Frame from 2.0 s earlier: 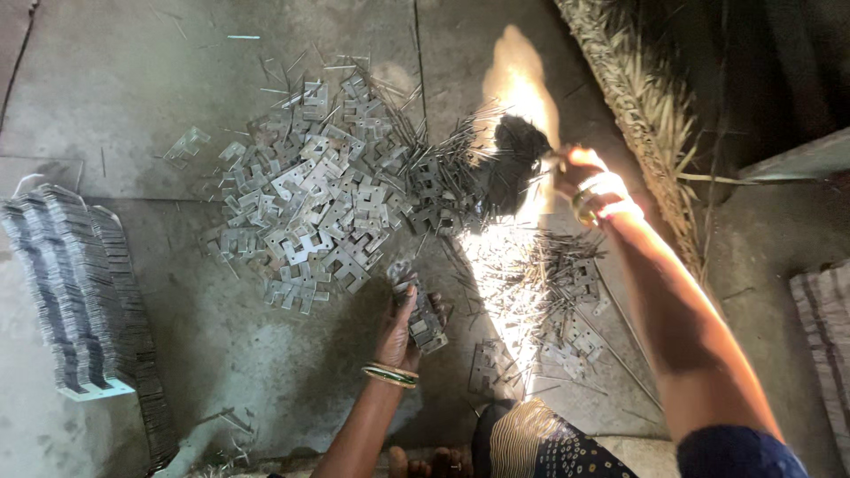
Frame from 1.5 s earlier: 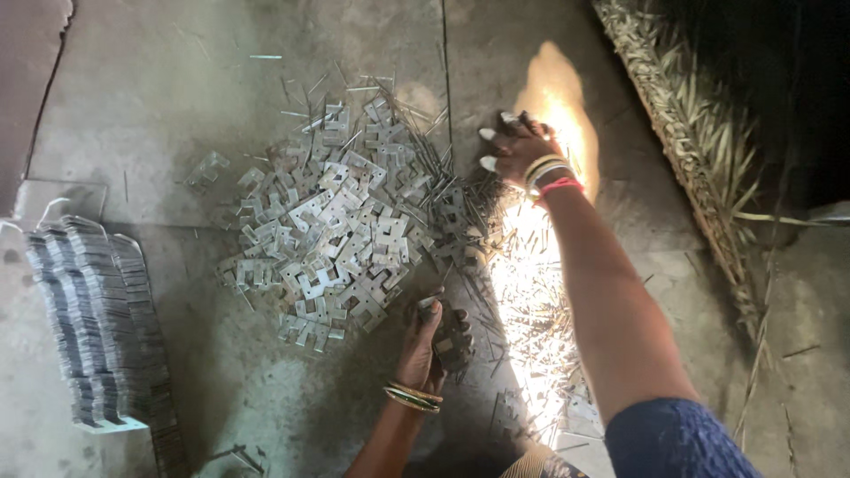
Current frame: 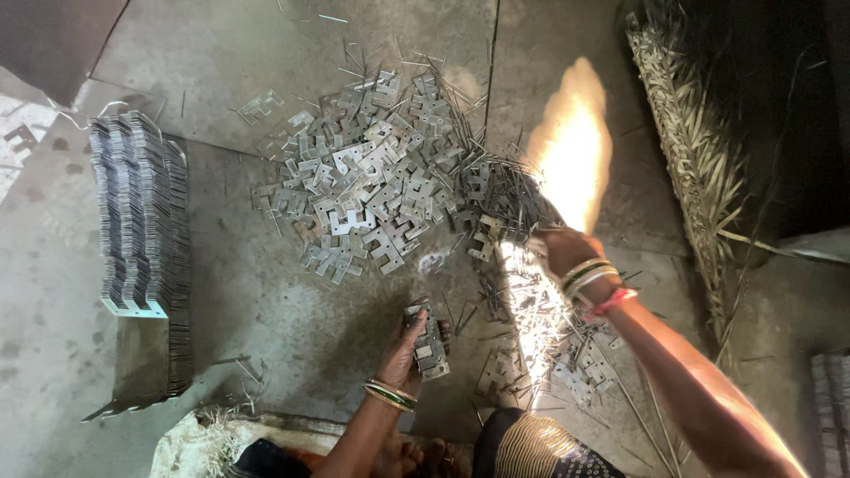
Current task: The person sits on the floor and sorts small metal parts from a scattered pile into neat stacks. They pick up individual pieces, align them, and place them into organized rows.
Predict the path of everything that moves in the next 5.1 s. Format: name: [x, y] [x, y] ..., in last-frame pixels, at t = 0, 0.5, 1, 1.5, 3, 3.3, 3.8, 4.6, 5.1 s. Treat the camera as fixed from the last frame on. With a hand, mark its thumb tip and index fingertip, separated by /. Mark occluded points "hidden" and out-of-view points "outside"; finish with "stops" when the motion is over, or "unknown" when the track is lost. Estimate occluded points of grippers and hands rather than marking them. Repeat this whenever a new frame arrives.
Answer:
stack of notched metal plates: [426, 343] [424, 342] [438, 318] [422, 334] [422, 342] [434, 343] [440, 343] [451, 326] [447, 327]
notched metal plate: [486, 238] [485, 224] [457, 306] hidden hidden hidden hidden hidden hidden
left hand: [421, 315]/[427, 302] [416, 317]/[421, 308] [436, 307]/[424, 290] [426, 318]/[421, 305] [426, 329]/[422, 317] [436, 328]/[427, 312] [438, 318]/[447, 316] [422, 291]/[451, 304] [403, 291]/[451, 300]
right hand: [541, 252]/[529, 244] [510, 229]/[492, 213] [484, 298]/[477, 274] [526, 275]/[503, 246] [545, 261]/[555, 238] [551, 270]/[548, 236] [544, 274]/[536, 269] [565, 240]/[529, 224] [575, 232]/[553, 218]

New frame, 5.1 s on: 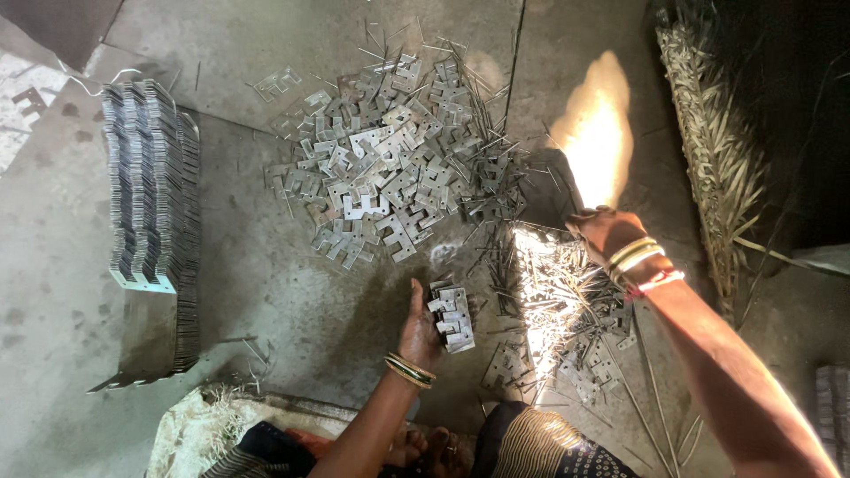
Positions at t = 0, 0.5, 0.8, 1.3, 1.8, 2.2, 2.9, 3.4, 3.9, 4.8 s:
stack of notched metal plates: [453, 319] [449, 323] [434, 326] [438, 327] [437, 328] [457, 318] [452, 323] [447, 322] [440, 321] [430, 327]
left hand: [410, 281]/[457, 292] [416, 284]/[455, 291] [402, 289]/[441, 293] [402, 287]/[444, 290] [396, 293]/[441, 297] [418, 283]/[454, 290] [451, 311]/[450, 292] [448, 304]/[447, 286] [442, 306]/[435, 285] [423, 312]/[433, 302]
right hand: [586, 231]/[565, 216] [530, 205]/[524, 184] [520, 188]/[515, 184] [574, 234]/[569, 221] [535, 222]/[541, 220] [517, 263]/[518, 246] [583, 257]/[582, 236] [573, 269]/[580, 240] [507, 261]/[514, 233] [503, 230]/[491, 226]

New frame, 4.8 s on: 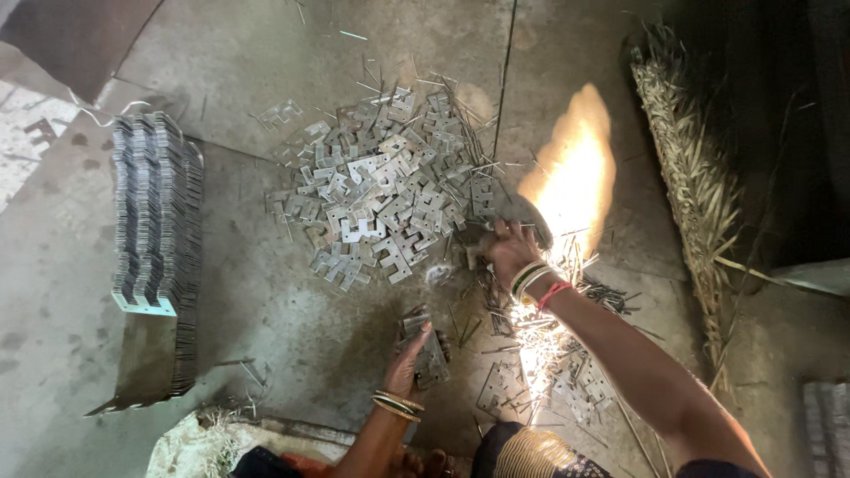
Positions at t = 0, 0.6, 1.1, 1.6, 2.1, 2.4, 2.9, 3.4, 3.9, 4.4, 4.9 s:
stack of notched metal plates: [425, 349] [433, 340] [425, 344] [424, 339] [420, 336] [416, 337] [410, 346] [410, 330] [404, 335] stops
left hand: [418, 334]/[427, 324] [427, 315]/[431, 312] [410, 314]/[423, 314] [393, 308]/[424, 311] [389, 304]/[423, 311] [366, 309]/[419, 312] [355, 319]/[411, 311] [358, 307]/[408, 302] [351, 310]/[402, 302] [349, 302]/[392, 292] [345, 305]/[391, 289]
right hand: [496, 252]/[484, 248] [486, 290]/[478, 272] [500, 265]/[481, 257] [494, 243]/[494, 217] [498, 201]/[494, 186] [517, 272]/[510, 253] [479, 213]/[486, 210] [440, 311]/[426, 280] [433, 234]/[424, 221] [458, 174]/[469, 144] [469, 286]/[464, 267]

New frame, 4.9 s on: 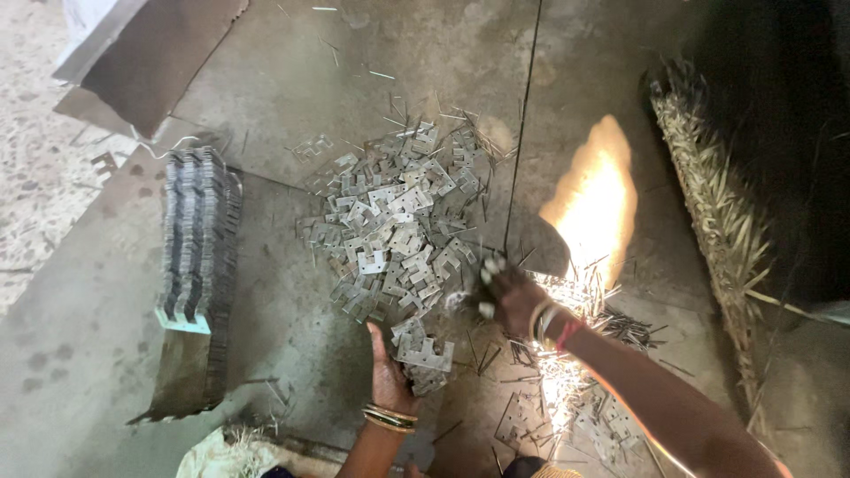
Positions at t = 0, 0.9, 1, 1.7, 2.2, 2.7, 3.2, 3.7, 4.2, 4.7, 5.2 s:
stack of notched metal plates: [421, 355] [394, 368] [398, 371] [372, 453] [369, 414] [420, 380] [384, 382] [403, 380] [434, 374] [430, 383] [423, 379]
left hand: [366, 328]/[411, 314] [362, 321]/[407, 309] [367, 325]/[410, 313] [358, 373]/[409, 404] [376, 382]/[390, 377] [411, 379]/[428, 359] [409, 389]/[383, 316] [378, 341]/[408, 320] [418, 337]/[423, 315] [427, 366]/[416, 329] [402, 355]/[403, 329]
right hand: [489, 313]/[484, 293] [516, 348]/[508, 320] [476, 356]/[472, 327] [458, 364]/[439, 337] [444, 383]/[454, 337] [446, 382]/[447, 353] [418, 391]/[404, 357] [434, 390]/[432, 337] [453, 383]/[466, 340] [451, 388]/[457, 349] [462, 387]/[464, 337]

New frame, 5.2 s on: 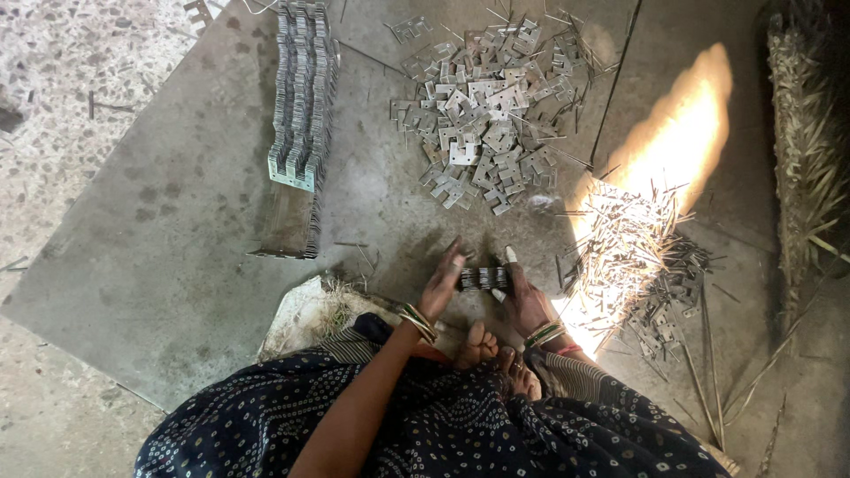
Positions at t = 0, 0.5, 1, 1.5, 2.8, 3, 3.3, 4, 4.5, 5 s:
stack of notched metal plates: [483, 278] [483, 278] [483, 278] [502, 278] [284, 173] [289, 192] stops
left hand: [459, 258]/[457, 237] [464, 275]/[459, 268] [482, 293]/[471, 268] [482, 295]/[487, 269] [304, 199]/[303, 164] [394, 212]/[390, 180] [449, 202]/[454, 166] [450, 212]/[454, 173] [469, 198]/[454, 167] [464, 181]/[456, 168]
right hand: [505, 297]/[515, 252] [507, 300]/[510, 260] [504, 295]/[508, 262] [512, 296]/[516, 261] [510, 277]/[509, 257] [528, 220]/[524, 204] [517, 173]/[524, 150] [528, 238]/[509, 200] [486, 236]/[484, 224] [481, 203]/[484, 185]

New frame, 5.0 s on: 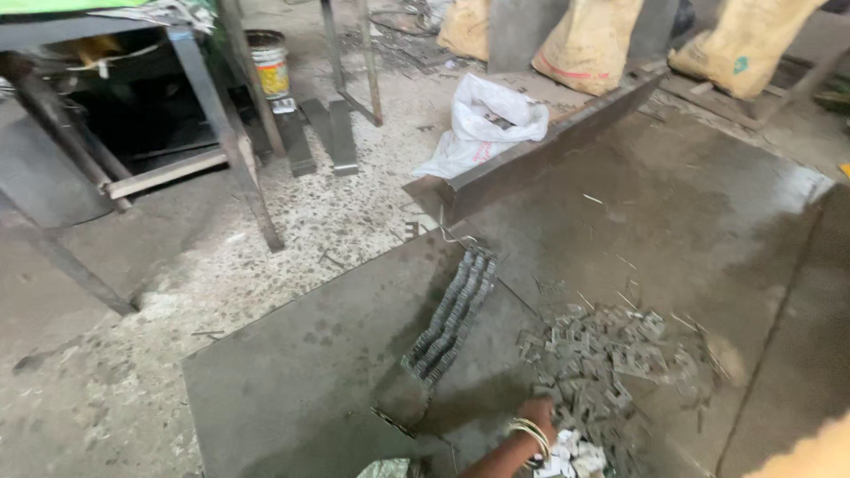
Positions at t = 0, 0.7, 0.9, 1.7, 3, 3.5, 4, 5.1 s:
loose handful of notched metal plates: [574, 455] [564, 461] [567, 460] [592, 449] [640, 465] outside outside [538, 465]
left hand: [559, 427]/[554, 409] [545, 451]/[539, 439] [548, 452]/[543, 437] [587, 454]/[575, 435] [602, 462]/[598, 448] outside/[715, 468] [642, 427]/[651, 432] [525, 421]/[552, 432]
right hand: [573, 460]/[581, 442] outside/[593, 472] outside/[604, 473] [604, 474]/[605, 458] outside/[688, 477] outside outside outside

